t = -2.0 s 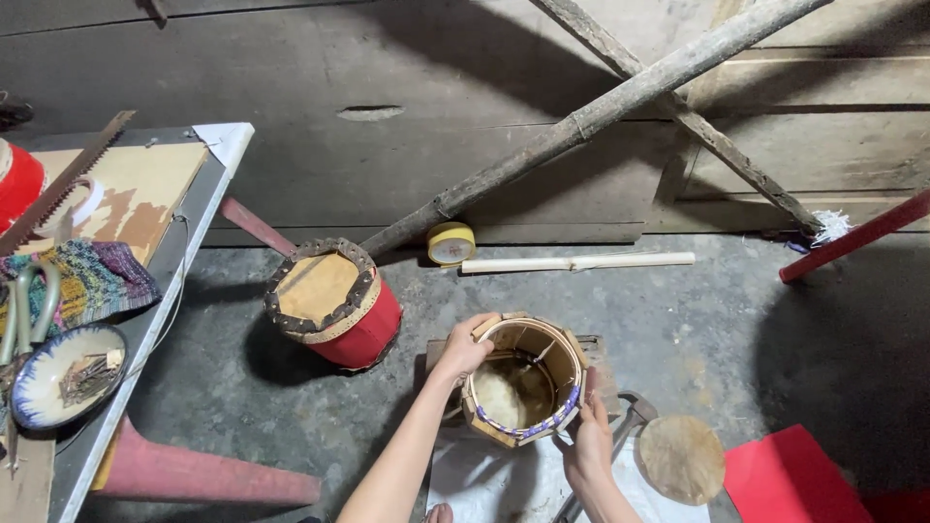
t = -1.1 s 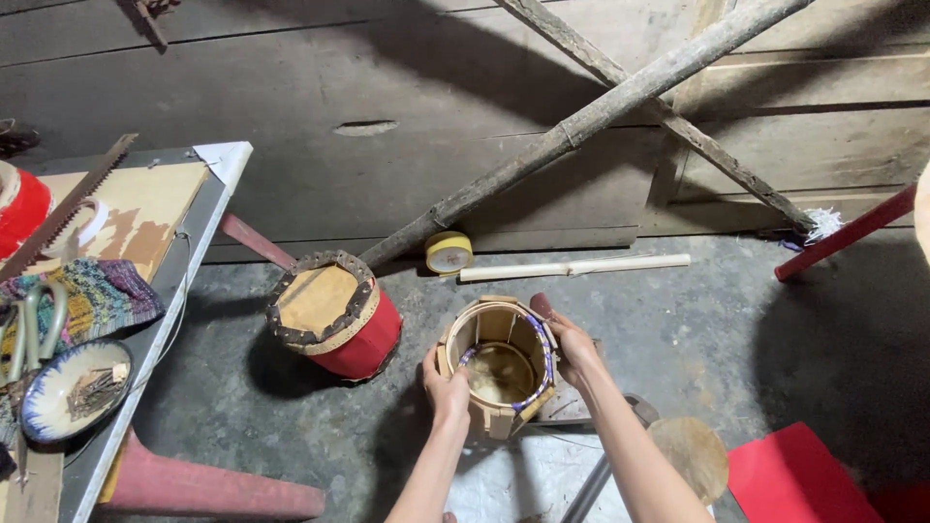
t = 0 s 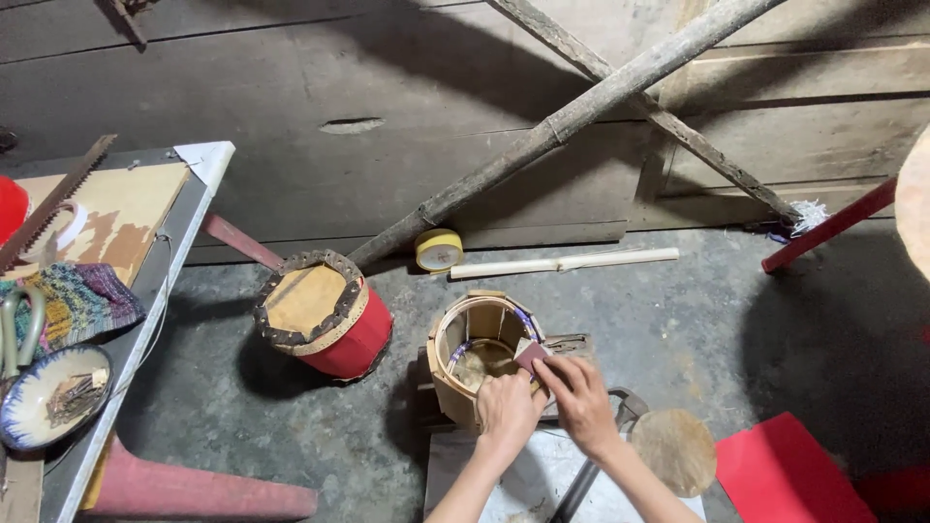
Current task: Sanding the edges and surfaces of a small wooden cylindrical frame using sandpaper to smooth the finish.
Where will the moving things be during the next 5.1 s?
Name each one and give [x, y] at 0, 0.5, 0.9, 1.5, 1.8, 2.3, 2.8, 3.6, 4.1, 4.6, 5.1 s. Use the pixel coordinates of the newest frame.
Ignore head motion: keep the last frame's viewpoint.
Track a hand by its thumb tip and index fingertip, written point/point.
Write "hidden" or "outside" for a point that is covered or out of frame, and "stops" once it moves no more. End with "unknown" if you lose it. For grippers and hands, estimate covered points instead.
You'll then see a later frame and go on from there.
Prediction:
small piece of reddish sandpaper: [530, 354] [530, 351] [532, 357] [541, 348] [550, 325] [541, 328] [546, 335] [527, 315] [530, 312] [525, 313] [532, 320]
right hand: [563, 378]/[542, 360] [560, 374]/[543, 355] [564, 379]/[545, 359] [574, 373]/[550, 353] [580, 349]/[560, 330] [571, 363]/[544, 335] [577, 372]/[550, 344] [549, 347]/[534, 320] [555, 347]/[534, 321] [547, 346]/[530, 320] [559, 363]/[537, 329]

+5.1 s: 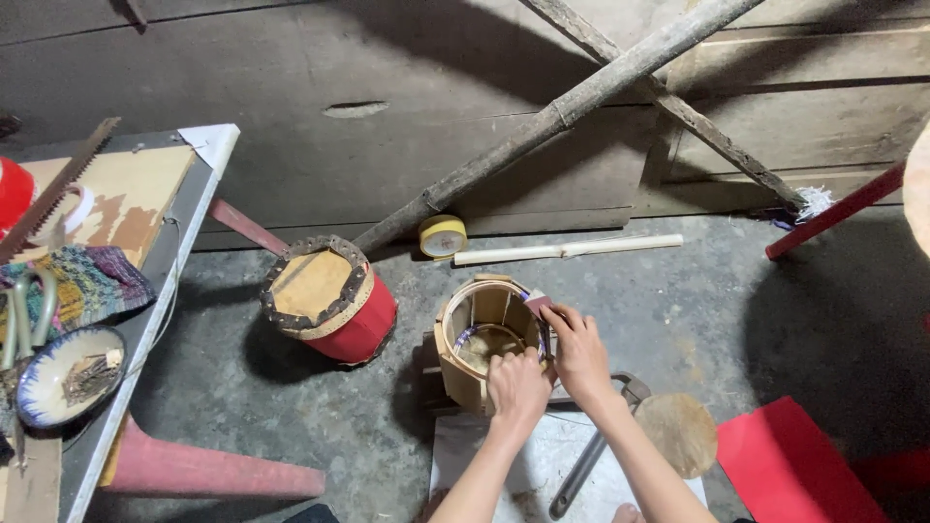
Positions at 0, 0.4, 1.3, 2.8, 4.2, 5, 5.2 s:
small piece of reddish sandpaper: [538, 304] [557, 323] [532, 366] [519, 376] [528, 374] [539, 352] [531, 357]
left hand: [551, 361]/[534, 368] [557, 368]/[535, 368] [528, 389]/[519, 390] [519, 397]/[507, 383] [523, 396]/[509, 388] [530, 398]/[511, 391] [515, 400]/[504, 351]
right hand: [565, 346]/[543, 313] [589, 353]/[563, 325] [566, 401]/[543, 372] [551, 410]/[529, 383] [563, 412]/[537, 379] [571, 398]/[545, 355] [558, 399]/[542, 362]

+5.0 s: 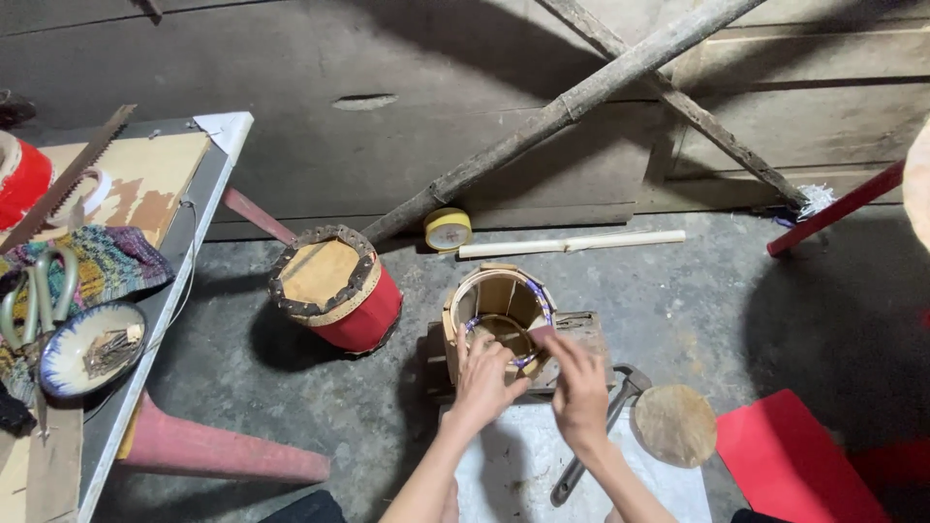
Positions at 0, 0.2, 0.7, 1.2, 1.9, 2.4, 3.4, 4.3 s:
small piece of reddish sandpaper: [542, 334] [534, 339] [514, 352] [502, 355] [496, 353] [479, 351] [485, 343] [478, 342]
left hand: [533, 379]/[514, 373] [518, 381]/[507, 334] [503, 374]/[491, 360] [492, 375]/[490, 354] [465, 366]/[472, 336] [460, 362]/[467, 334] [437, 309]/[426, 283] [451, 304]/[447, 283]
right hand: [572, 379]/[548, 337] [560, 380]/[545, 343] [543, 389]/[520, 357] [533, 389]/[506, 363] [530, 387]/[501, 359] [528, 384]/[484, 356] [537, 376]/[491, 342] [529, 369]/[485, 343]

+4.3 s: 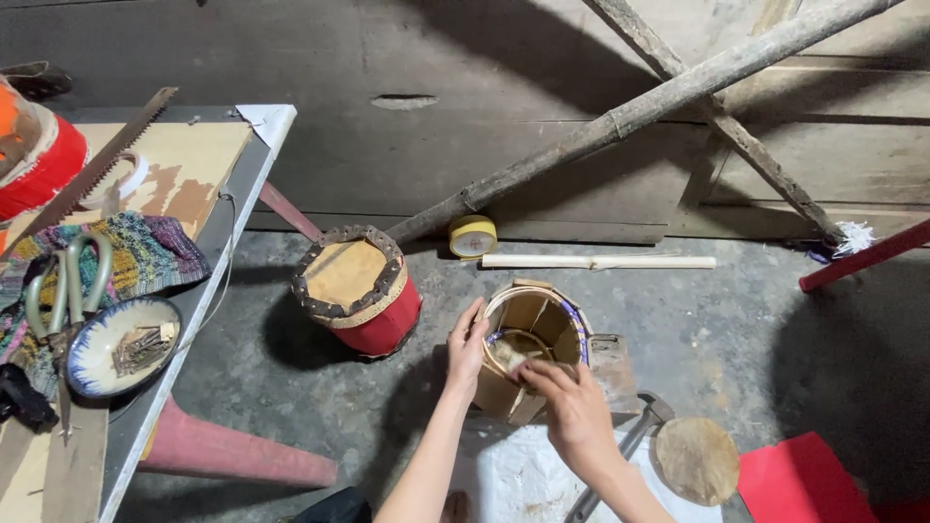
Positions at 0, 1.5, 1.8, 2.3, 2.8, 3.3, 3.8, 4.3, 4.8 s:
small piece of reddish sandpaper: [517, 366] [575, 311] [534, 271] [537, 274] [532, 272] [555, 279] [563, 274] [576, 306] [581, 299]
left hand: [486, 321]/[483, 299] [485, 321]/[477, 297] [499, 314]/[481, 282] [495, 312]/[497, 289] stops
right hand: [569, 400]/[524, 368] [615, 347]/[582, 318] [559, 308]/[542, 276] [545, 306]/[535, 284] [546, 304]/[533, 276] [583, 310]/[559, 287] [595, 305]/[567, 279] [608, 346]/[581, 315] [623, 340]/[588, 297]

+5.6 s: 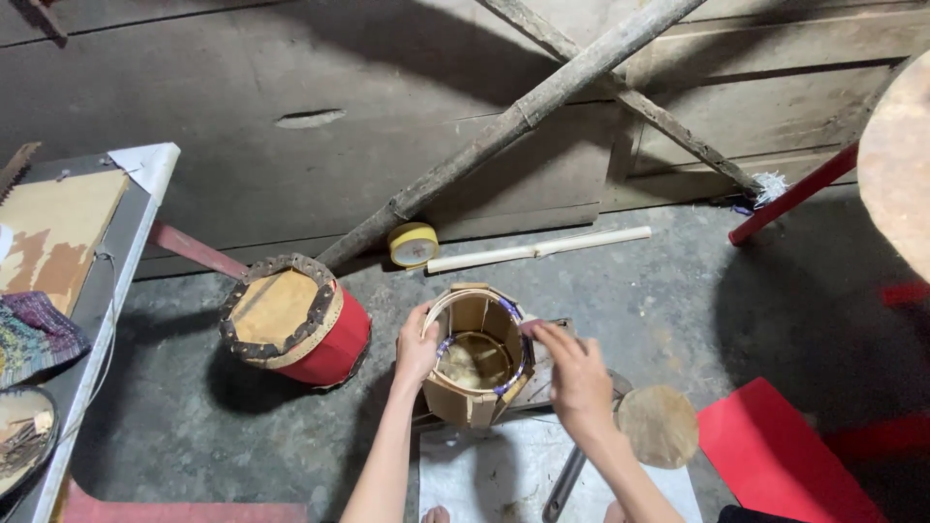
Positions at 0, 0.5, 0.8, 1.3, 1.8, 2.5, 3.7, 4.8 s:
small piece of reddish sandpaper: [529, 327] [528, 330] [540, 363] [515, 387] [510, 393] [506, 385] [471, 330] [401, 369]
left hand: [432, 325]/[434, 302] [434, 327]/[435, 303] [433, 327]/[434, 303] [433, 327]/[434, 304] [432, 327]/[434, 305] [433, 326]/[435, 306] [436, 324]/[408, 296] [452, 365]/[413, 352]
right hand: [574, 377]/[537, 326] [572, 375]/[534, 331] [578, 408]/[549, 364] [564, 435]/[519, 392] [558, 436]/[520, 399] [552, 414]/[517, 390] [494, 357]/[476, 335] [440, 369]/[417, 374]

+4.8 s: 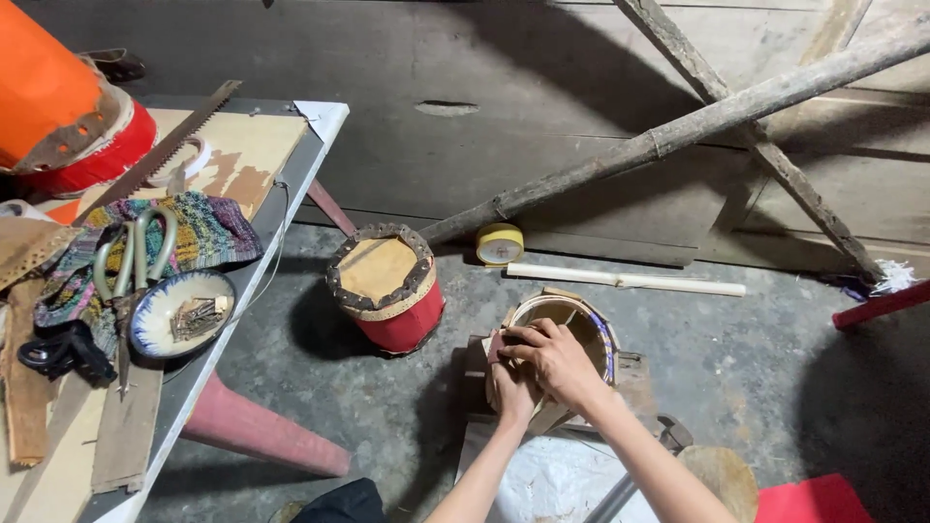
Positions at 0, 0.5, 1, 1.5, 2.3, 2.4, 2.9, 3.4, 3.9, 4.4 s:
small piece of reddish sandpaper: [491, 347] [505, 309] [501, 309] [516, 295] [515, 305] [511, 312] [509, 303] [500, 323] [512, 314] [507, 297]
left hand: [529, 360]/[491, 339] [525, 356]/[494, 323] [520, 350]/[502, 321] [520, 351]/[504, 317] [520, 350]/[503, 315] [517, 352]/[501, 317] [520, 353]/[506, 321] [519, 350]/[511, 329] [518, 352]/[507, 327] [519, 349]/[503, 322]
right hand: [528, 358]/[505, 357] [538, 325]/[513, 315] [528, 338]/[509, 317] [540, 312]/[520, 302] [535, 328]/[520, 320] [533, 334]/[515, 324] [531, 327]/[514, 307] [522, 342]/[509, 329] [530, 329]/[517, 323] [533, 315]/[516, 305]

